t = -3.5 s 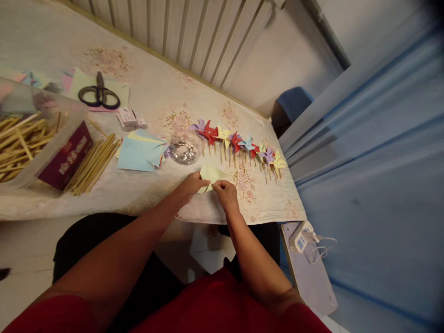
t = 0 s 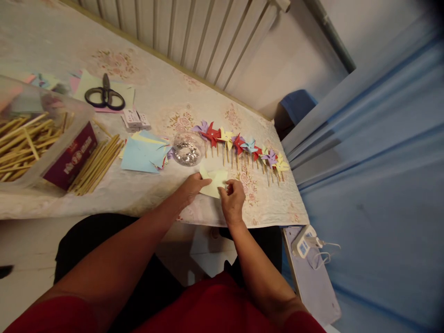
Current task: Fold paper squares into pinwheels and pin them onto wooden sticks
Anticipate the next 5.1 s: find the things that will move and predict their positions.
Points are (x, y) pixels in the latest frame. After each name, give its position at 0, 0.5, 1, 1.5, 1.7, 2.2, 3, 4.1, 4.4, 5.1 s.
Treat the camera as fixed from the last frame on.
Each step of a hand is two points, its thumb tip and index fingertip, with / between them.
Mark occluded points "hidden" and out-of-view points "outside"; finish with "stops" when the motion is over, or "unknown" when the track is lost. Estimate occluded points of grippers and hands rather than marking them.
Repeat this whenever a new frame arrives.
pale green paper pinwheel: (213, 181) (212, 181) (212, 181) (212, 181) (212, 181) (212, 182) (214, 191) (213, 184) stops
left hand: (216, 181)/(215, 177) (216, 182)/(215, 178) (215, 184)/(216, 179) (215, 184)/(216, 179) (215, 184)/(216, 179) (215, 184)/(216, 180) (212, 192)/(215, 191) (215, 183)/(215, 178) stops
right hand: (222, 188)/(224, 184) (218, 192)/(212, 190) (215, 187)/(214, 191) (215, 186)/(215, 191) (214, 186)/(215, 191) (214, 184)/(215, 190) (217, 190)/(216, 193) (215, 183)/(216, 187) stops

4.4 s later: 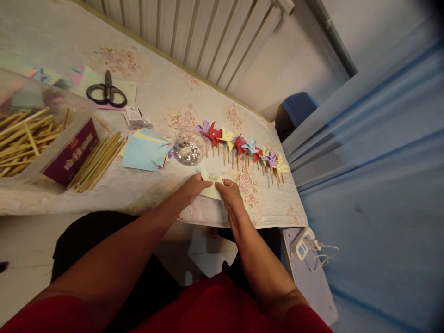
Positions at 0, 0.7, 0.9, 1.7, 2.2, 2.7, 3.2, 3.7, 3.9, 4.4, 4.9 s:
right hand: (215, 183)/(215, 185) (221, 192)/(218, 186) (220, 194)/(216, 190) (218, 189)/(218, 192) (218, 190)/(218, 194) (217, 190)/(217, 193) (216, 189)/(216, 192) (221, 185)/(220, 188) (217, 187)/(218, 190) (216, 188)/(216, 191) (217, 182)/(218, 185)

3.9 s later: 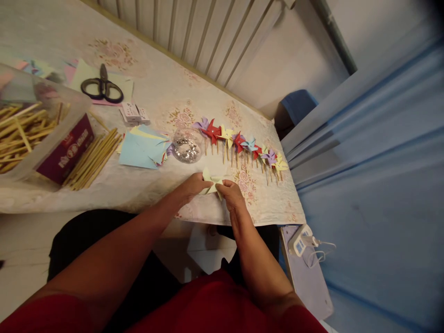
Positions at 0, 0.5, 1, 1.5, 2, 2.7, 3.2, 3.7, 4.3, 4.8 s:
left hand: (215, 186)/(218, 182) (215, 186)/(218, 181) (211, 183)/(215, 179) (209, 182)/(212, 176) (208, 182)/(211, 178) (209, 182)/(212, 179) (209, 182)/(212, 178) stops
right hand: (216, 185)/(217, 188) (215, 186)/(215, 189) (216, 180)/(217, 182) (211, 157)/(212, 157) (190, 146)/(186, 148) (188, 151)/(188, 152) (188, 151)/(187, 154) (190, 144)/(188, 147) (227, 180)/(224, 182) (224, 185)/(222, 185)

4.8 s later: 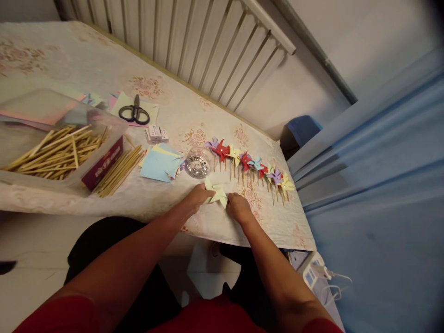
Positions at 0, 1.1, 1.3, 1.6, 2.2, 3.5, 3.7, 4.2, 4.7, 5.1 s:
right hand: (230, 201)/(228, 201) (228, 200)/(227, 202) (228, 200)/(227, 202) (228, 202)/(225, 205) (230, 200)/(227, 201) (221, 191)/(219, 192) stops

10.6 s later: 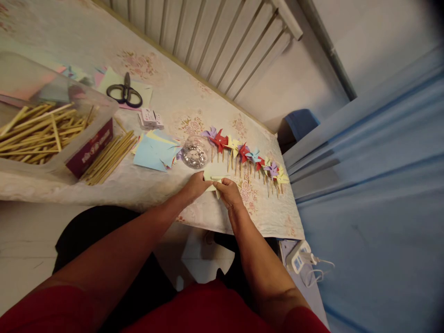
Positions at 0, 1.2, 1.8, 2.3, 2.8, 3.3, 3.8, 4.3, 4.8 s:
pale green paper pinwheel: (214, 181) (211, 187) (208, 196) (214, 197) (232, 198) stops
wooden stick: hidden hidden hidden hidden hidden hidden (123, 159) (124, 162) (124, 172)
left hand: (213, 183)/(216, 176) (213, 188)/(215, 183) (213, 196)/(213, 190) (206, 199)/(201, 201) (117, 179)/(121, 177) (108, 174)/(111, 170) (109, 174)/(112, 170) (115, 180)/(115, 175) (124, 194)/(123, 187)
right hand: (213, 182)/(215, 184) (212, 187)/(214, 187) (211, 195)/(212, 196) (221, 197)/(223, 199) (236, 198)/(236, 198) stops

